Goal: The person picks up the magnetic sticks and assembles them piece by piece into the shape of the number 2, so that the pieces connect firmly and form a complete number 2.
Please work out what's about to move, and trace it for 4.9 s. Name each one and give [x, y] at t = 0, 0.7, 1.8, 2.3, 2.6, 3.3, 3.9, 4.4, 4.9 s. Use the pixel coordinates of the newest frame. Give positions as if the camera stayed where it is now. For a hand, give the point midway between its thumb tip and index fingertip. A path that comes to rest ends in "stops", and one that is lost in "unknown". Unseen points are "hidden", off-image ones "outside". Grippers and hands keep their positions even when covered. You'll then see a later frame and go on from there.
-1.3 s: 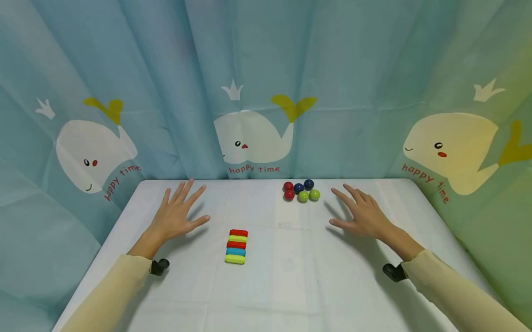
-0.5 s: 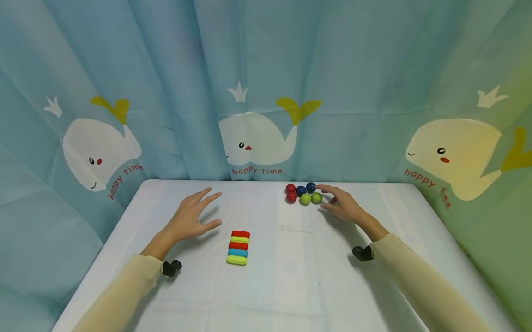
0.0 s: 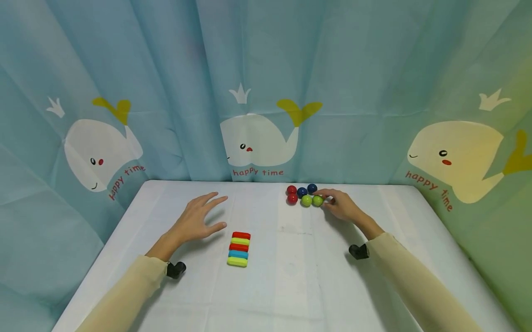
green magnetic ball: [318, 201] [318, 206] [320, 212] [320, 212] [318, 214] stops
red magnetic stick: [241, 235] [241, 235] [243, 233] [243, 229] [251, 221] [278, 211] [297, 214] [302, 216] [302, 216]
left hand: [236, 211] [247, 226] [254, 233] [253, 231] [261, 224] [289, 213] [308, 216] [312, 218] [313, 218]
right hand: [330, 200] [330, 206] [331, 213] [331, 214] [330, 216] [328, 217] stops

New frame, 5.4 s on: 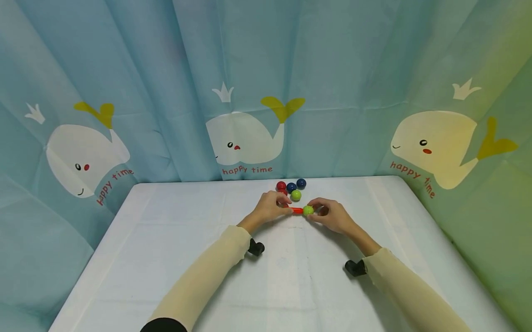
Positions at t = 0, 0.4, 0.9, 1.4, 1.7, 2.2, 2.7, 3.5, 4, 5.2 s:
green magnetic ball: [308, 211] [309, 211] [309, 211] [309, 210] [309, 210] [308, 210] [303, 208] [297, 209] [275, 206] [268, 201]
red magnetic stick: [295, 211] [295, 211] [295, 211] [295, 210] [295, 210] [294, 209] [289, 209] [283, 209] [262, 206] [253, 201]
red magnetic ball: [283, 192] [283, 192] [282, 193] [277, 196] [277, 201] [276, 208] [276, 207] [270, 207] [249, 206] [241, 200]
left hand: [302, 207] [293, 194] [295, 193] [290, 196] [290, 200] [288, 208] [289, 209] [282, 208] [260, 207] [252, 201]
right hand: [318, 213] [319, 212] [319, 212] [319, 212] [319, 212] [318, 211] [314, 210] [308, 210] [286, 208] [253, 216]

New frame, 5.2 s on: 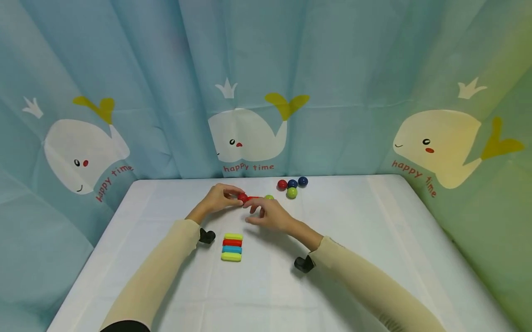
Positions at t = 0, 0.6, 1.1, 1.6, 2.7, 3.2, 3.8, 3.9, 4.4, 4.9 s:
lime green magnetic stick: [233, 237] [233, 237] [235, 236] [237, 237] [266, 214] [275, 214] stops
right hand: [256, 214] [242, 235] [246, 238] [246, 239] [276, 214] [285, 213] stops

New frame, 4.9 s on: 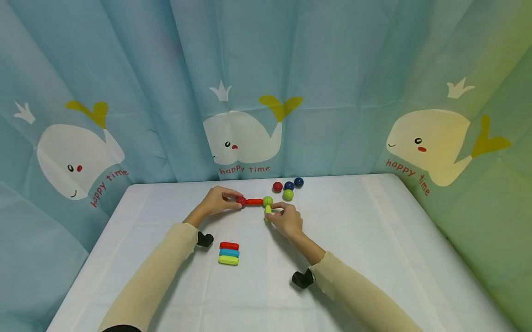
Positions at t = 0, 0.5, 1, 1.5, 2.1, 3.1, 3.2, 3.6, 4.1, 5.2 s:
green magnetic ball: [288, 195] [288, 195] [288, 195] [288, 195] [288, 195] [288, 195] [288, 195] [288, 194] [292, 198] [291, 217]
right hand: [278, 212] [279, 212] [280, 212] [280, 212] [279, 212] [297, 192] [297, 192] [297, 194] [302, 197] [302, 218]

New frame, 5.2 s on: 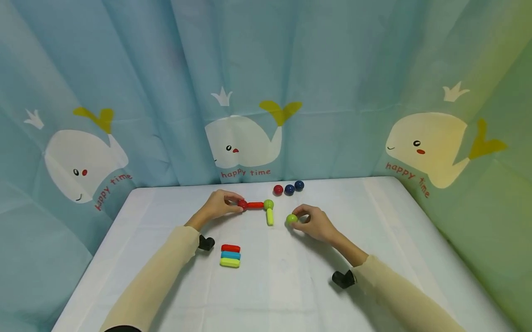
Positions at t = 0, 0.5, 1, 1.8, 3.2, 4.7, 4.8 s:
green magnetic ball: [292, 219] [280, 230] [273, 232] [275, 234] [273, 231] stops
left hand: [254, 205] [253, 205] [253, 205] [280, 215] [282, 219] [280, 215] [279, 212]
right hand: [302, 221] [291, 231] [284, 233] [286, 234] [283, 232] stops

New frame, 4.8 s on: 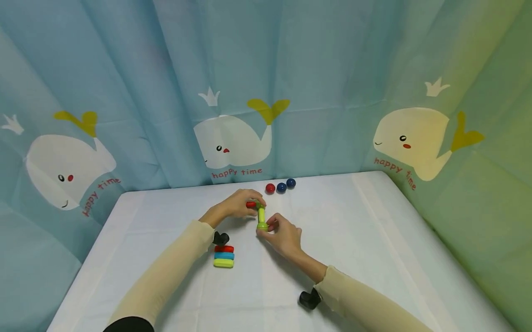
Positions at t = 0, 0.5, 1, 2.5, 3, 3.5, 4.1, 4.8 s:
red magnetic stick: [224, 249] [224, 249] [224, 249] [235, 230] [248, 226] stops
left hand: [271, 210] [246, 210] [234, 236] [246, 233] [259, 228] [261, 228] [262, 224] [274, 188]

